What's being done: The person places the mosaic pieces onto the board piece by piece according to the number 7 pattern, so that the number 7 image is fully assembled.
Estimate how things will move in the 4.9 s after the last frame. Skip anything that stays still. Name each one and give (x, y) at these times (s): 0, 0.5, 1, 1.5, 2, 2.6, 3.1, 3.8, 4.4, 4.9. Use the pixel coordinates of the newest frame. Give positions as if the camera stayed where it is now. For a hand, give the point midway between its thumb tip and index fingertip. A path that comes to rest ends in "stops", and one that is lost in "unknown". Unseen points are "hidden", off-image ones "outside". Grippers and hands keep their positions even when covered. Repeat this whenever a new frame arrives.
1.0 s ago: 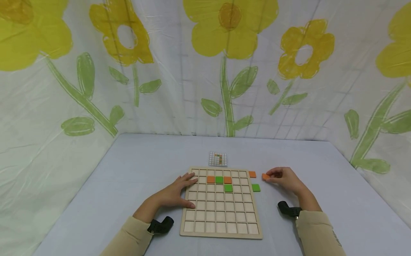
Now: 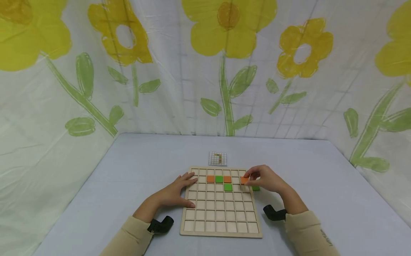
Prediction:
orange square mosaic tile: (244, 181) (234, 187) (229, 192) stops
right hand: (242, 182) (231, 189) (227, 194) (227, 196) (226, 197) (232, 192) (249, 187) (254, 187) stops

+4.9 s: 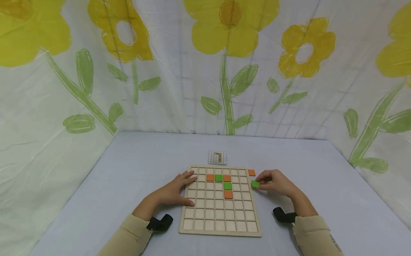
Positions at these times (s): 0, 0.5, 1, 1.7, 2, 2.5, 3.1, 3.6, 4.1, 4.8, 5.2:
green square mosaic tile: (255, 184) (246, 187) (235, 195) (229, 201) stops
right hand: (254, 186) (245, 188) (233, 197) (228, 203) (226, 205) (227, 206) (226, 205) (233, 189) (243, 176) (250, 171) (249, 173)

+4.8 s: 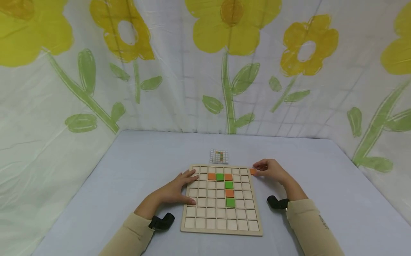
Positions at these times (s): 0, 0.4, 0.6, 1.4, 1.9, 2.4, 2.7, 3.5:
orange square mosaic tile: (253, 171) (253, 171) (253, 172) (256, 172) (254, 175) (247, 183) (242, 191) (232, 206)
right hand: (252, 170) (251, 172) (251, 172) (254, 173) (253, 176) (245, 184) (239, 193) (230, 209)

